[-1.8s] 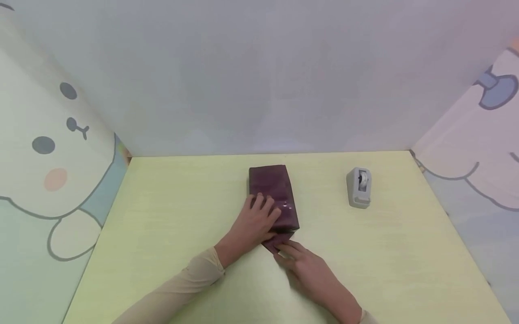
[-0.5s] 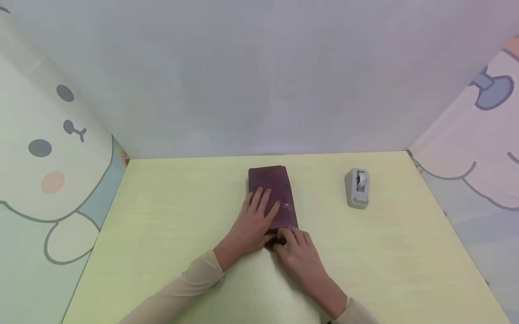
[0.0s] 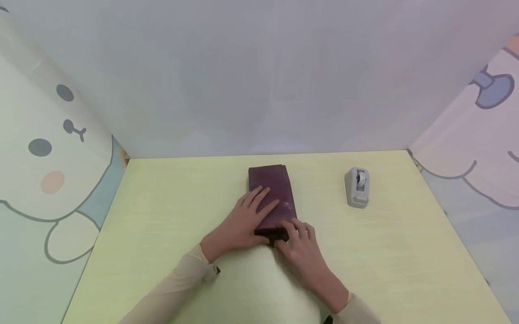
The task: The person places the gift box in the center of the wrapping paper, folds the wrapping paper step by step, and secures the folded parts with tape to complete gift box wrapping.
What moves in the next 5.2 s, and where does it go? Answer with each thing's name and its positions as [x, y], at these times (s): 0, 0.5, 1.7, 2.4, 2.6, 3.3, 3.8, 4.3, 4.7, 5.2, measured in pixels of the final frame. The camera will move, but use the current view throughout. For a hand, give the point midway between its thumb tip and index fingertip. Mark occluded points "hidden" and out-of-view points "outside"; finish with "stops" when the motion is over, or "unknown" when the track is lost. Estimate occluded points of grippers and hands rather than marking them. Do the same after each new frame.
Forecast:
left hand: [274, 224] [273, 224] [277, 220] [277, 220] [277, 220] [275, 220] [276, 229] [261, 233] [261, 228] [276, 222]
right hand: [279, 248] [277, 236] [278, 223] [283, 233] [288, 233] [278, 232] stops

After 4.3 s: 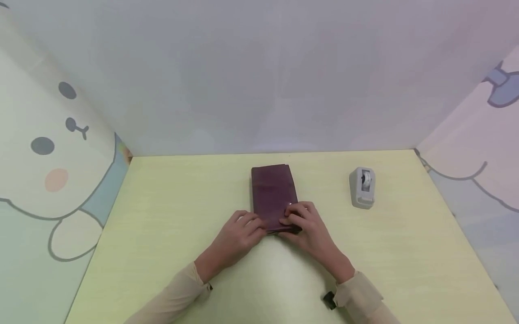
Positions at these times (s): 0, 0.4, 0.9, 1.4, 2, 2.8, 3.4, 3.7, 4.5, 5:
piece of clear tape: hidden hidden hidden hidden hidden [367, 197] [369, 199] [370, 200] [301, 239] [284, 234]
left hand: [263, 234] [264, 229] [279, 222] unknown
right hand: [281, 233] [280, 233] [283, 231] [370, 198] [375, 197] [376, 201] [372, 213] [369, 216] [305, 245] [287, 248]

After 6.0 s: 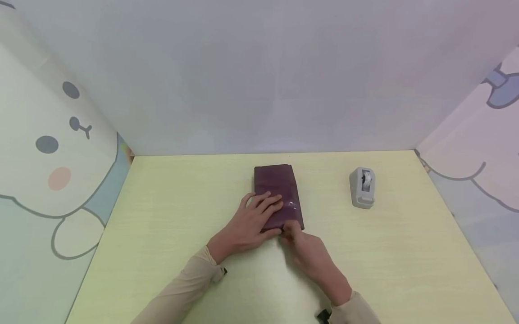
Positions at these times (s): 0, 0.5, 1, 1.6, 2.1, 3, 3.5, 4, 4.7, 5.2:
right hand: [285, 238] [283, 236] [287, 232] [299, 230] [304, 227] [301, 225] [296, 226] [295, 223] [310, 223] [298, 224]

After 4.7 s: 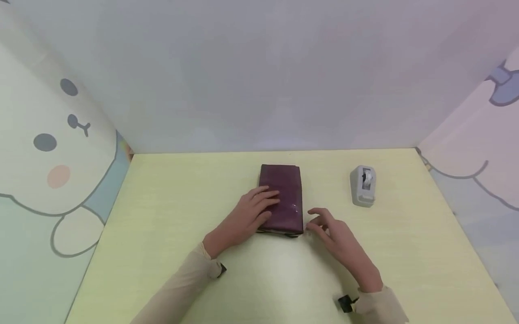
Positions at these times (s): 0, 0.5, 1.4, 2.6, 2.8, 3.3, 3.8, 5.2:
gift box in dark purple wrapping paper: [281, 200] [281, 200] [280, 199] [281, 222] [281, 236] stops
left hand: [277, 210] [278, 227] [278, 223] [258, 230] [259, 243] [266, 246] [259, 227] [251, 229]
right hand: [310, 222] [298, 222] [297, 223] [303, 239] [303, 251] [303, 251] [299, 231] [299, 224]

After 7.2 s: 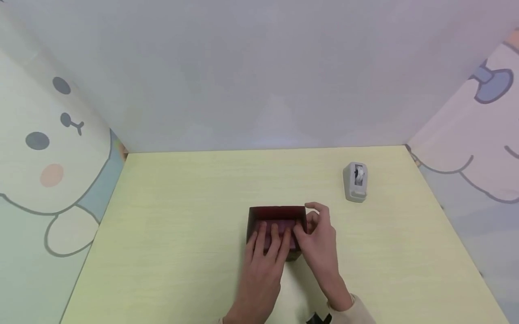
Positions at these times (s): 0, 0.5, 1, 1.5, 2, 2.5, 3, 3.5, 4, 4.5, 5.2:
right hand: [303, 219] [305, 220] [315, 219] [304, 236] [293, 244] [307, 233] [302, 230] [297, 232] [296, 224] [296, 222] [290, 218]

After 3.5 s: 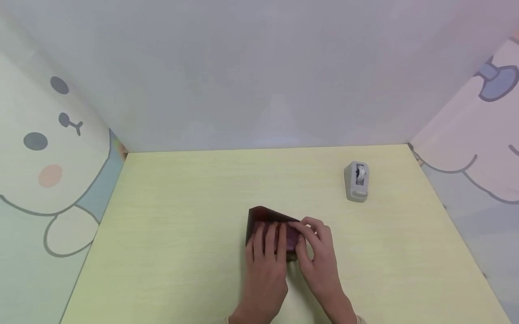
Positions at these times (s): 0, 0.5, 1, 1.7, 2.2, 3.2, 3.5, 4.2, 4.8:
left hand: [280, 247] [282, 249] [280, 249] [280, 246] [275, 254] [251, 233] [250, 230] [255, 231] [267, 232]
right hand: [297, 234] [296, 225] [295, 223] [290, 219] [287, 224] stops

